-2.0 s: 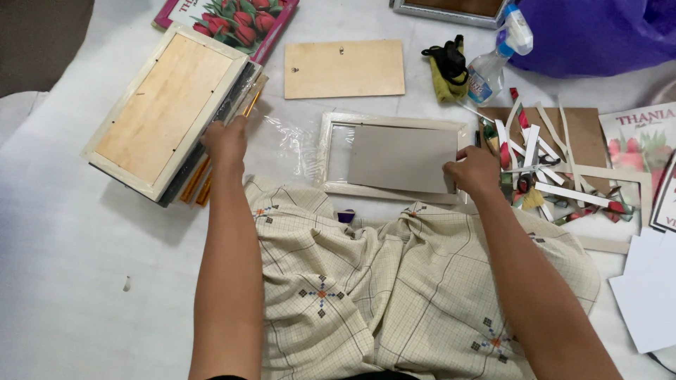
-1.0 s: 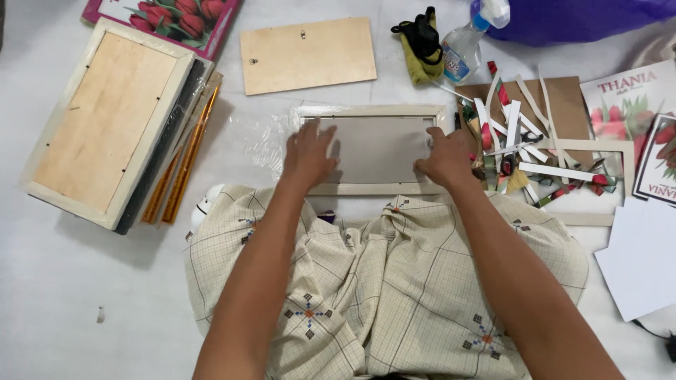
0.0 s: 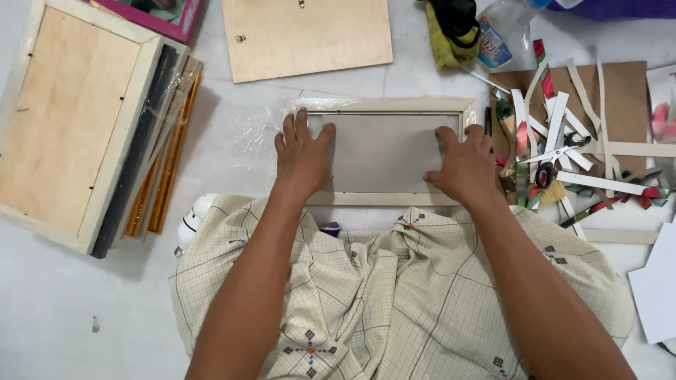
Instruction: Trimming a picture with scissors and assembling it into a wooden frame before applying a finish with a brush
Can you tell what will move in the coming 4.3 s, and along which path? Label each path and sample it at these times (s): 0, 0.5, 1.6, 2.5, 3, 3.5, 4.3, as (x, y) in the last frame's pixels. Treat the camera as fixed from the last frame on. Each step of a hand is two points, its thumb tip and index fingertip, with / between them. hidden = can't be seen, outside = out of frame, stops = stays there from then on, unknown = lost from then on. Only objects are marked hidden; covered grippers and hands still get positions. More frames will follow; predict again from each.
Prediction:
grey rectangular card: (384, 152) (383, 154) (381, 149) (375, 143) (370, 139) (362, 12) (356, 44)
left hand: (328, 176)/(330, 127) (323, 175)/(327, 128) (278, 141)/(244, 130) (352, 185)/(328, 173) (350, 200)/(348, 157) (316, 65)/(306, 13) (484, 143)/(488, 114)
right hand: (429, 175)/(441, 132) (430, 174)/(442, 131) (424, 176)/(437, 135) (421, 176)/(441, 156) (409, 185)/(400, 158) (424, 167)/(416, 159) (512, 95)/(504, 83)

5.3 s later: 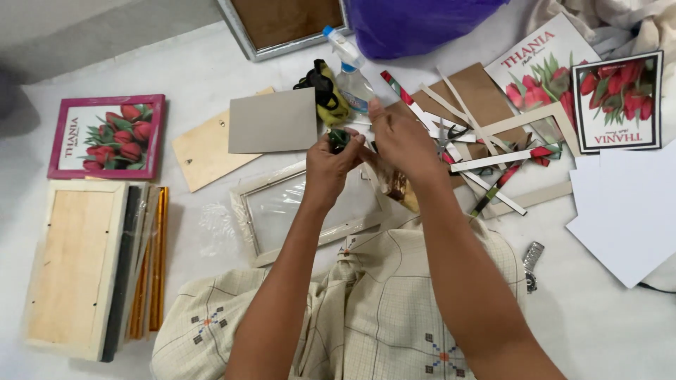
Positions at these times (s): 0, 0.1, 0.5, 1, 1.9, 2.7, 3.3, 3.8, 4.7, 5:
wooden paintbrush with green tip: (375, 161) (366, 166) (309, 191) (337, 174) (107, 372) (304, 168) (281, 209) (307, 189) (277, 173) (287, 173)
left hand: (358, 137)/(354, 137) (342, 140)/(339, 139) (277, 180)/(274, 176) (316, 250)/(297, 228) (395, 289)/(385, 273) (234, 212)/(220, 210) (246, 218)/(246, 213) (228, 192)/(221, 197) (225, 192)/(222, 198) (222, 193)/(220, 199)
right hand: (371, 104)/(376, 135) (372, 108)/(379, 130) (324, 196)/(331, 155) (333, 199)/(349, 193) outside (274, 178)/(278, 160) (256, 219)/(252, 201) (285, 198)/(283, 181) (252, 183)/(252, 168) (259, 177)/(260, 164)

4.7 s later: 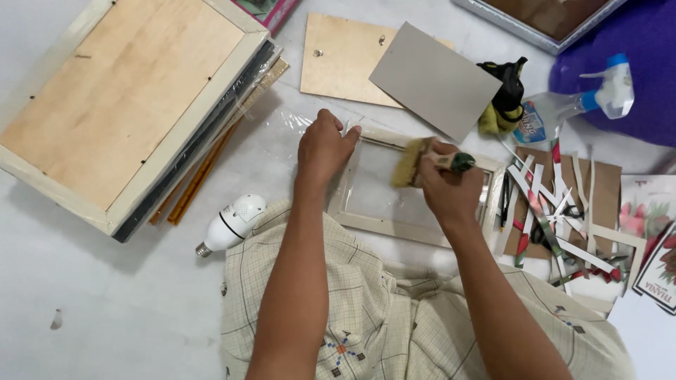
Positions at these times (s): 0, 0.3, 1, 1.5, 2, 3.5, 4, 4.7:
wooden paintbrush with green tip: (430, 161) (441, 171) (483, 202) (494, 224) (515, 176) (422, 183) (410, 174) (532, 189)
left hand: (355, 132)/(338, 130) (353, 131)/(336, 130) (359, 127)/(342, 123) (357, 123)/(344, 118) (358, 122)/(344, 114) (358, 115)/(339, 106) (357, 114)/(340, 106) (364, 118)/(347, 111)
right hand: (422, 161)/(430, 144) (439, 162)/(443, 148) (481, 207)/(476, 195) (490, 238)/(479, 223) (502, 187)/(506, 168) (419, 186)/(413, 177) (399, 186)/(399, 170) (522, 182)/(529, 171)

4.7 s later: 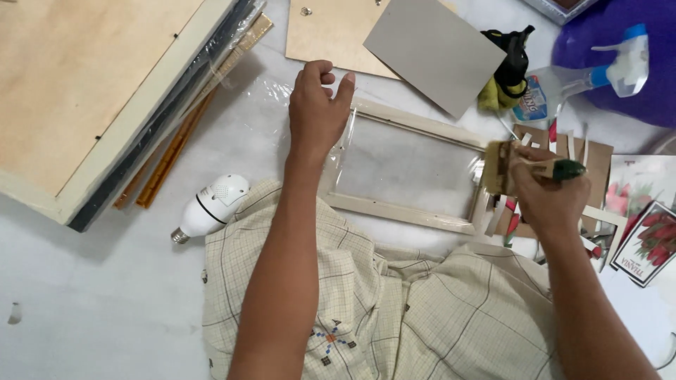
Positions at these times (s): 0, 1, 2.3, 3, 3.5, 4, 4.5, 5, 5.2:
wooden paintbrush with green tip: (528, 169) (480, 169) (506, 181) (528, 152) (397, 173) (467, 165) (457, 171) (462, 172) (496, 175)
left hand: (351, 79)/(331, 70) (350, 81)/(334, 69) (343, 83)/(328, 71) (339, 83)/(323, 70) (341, 82)/(325, 70) (341, 81)/(325, 68) (339, 79)/(325, 65) (335, 78)/(319, 66) (333, 77)/(317, 65)
right hand: (519, 161)/(527, 149) (471, 166)/(467, 156) (495, 181)/(499, 177) (524, 145)/(527, 136) (396, 175)/(394, 164) (456, 151)/(461, 160) (446, 162)/(448, 169) (456, 171)/(455, 166) (486, 168)/(499, 174)

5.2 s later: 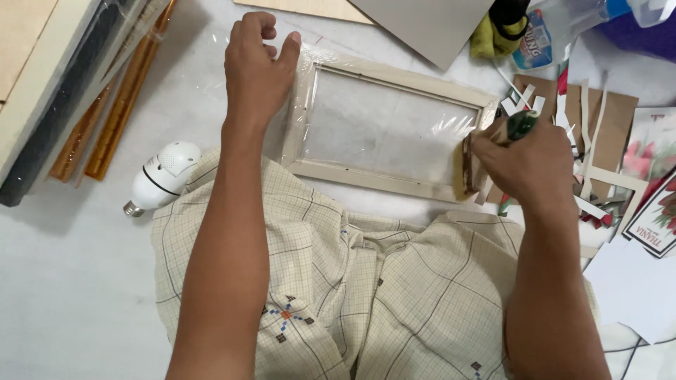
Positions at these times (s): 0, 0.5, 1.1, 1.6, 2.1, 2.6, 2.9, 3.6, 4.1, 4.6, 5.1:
wooden paintbrush with green tip: (490, 148) (503, 136) (530, 112) (469, 151) (358, 145) (357, 129) (466, 149) (425, 138) (342, 138) (408, 161) (319, 127)
left hand: (295, 38)/(275, 25) (296, 38)/(275, 23) (297, 38)/(276, 24) (296, 40)/(273, 24) (298, 38)/(272, 19) (301, 38)/(278, 22) (307, 41)/(284, 26) (422, 186)/(402, 115) (337, 157)/(326, 120) (422, 181)/(409, 178) (322, 153)/(315, 142)
right hand: (477, 139)/(494, 146) (500, 127)/(509, 137) (527, 104)/(534, 97) (465, 140)/(471, 153) (352, 139)/(352, 137) (352, 127)/(353, 123) (459, 149)/(462, 139) (418, 136)/(425, 133) (502, 149)/(517, 117) (591, 151)/(585, 144) (594, 156)/(584, 156)

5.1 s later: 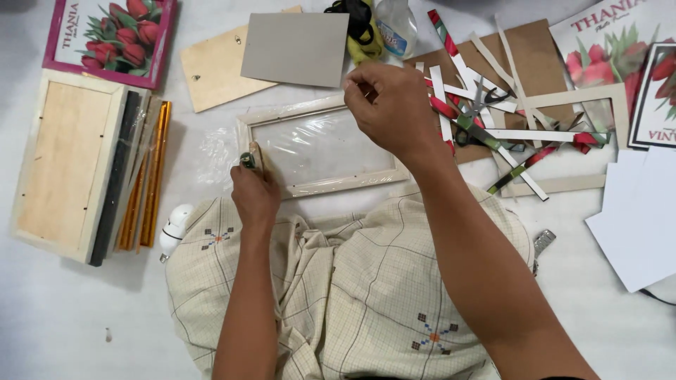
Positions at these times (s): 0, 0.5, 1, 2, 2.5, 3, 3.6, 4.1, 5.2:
wooden paintbrush with green tip: (255, 161) (332, 154) (328, 130) (358, 154) (265, 164) (351, 153) (302, 136) (309, 152) (332, 163)
left hand: (268, 176)/(258, 172) (351, 160)/(347, 165) (341, 138)/(332, 142) (372, 165)/(370, 176) (277, 175)/(263, 164) (366, 164)/(362, 165) (304, 142)/(299, 147) (324, 162)/(319, 169) (347, 169)/(341, 167)
right hand: (351, 86)/(349, 90) (362, 79)/(360, 80) (362, 76)/(361, 76) (376, 71)/(372, 73) (371, 73)/(370, 76) (377, 72)/(373, 74) (387, 54)/(382, 57) (389, 51)/(385, 54) (382, 61)/(375, 63)

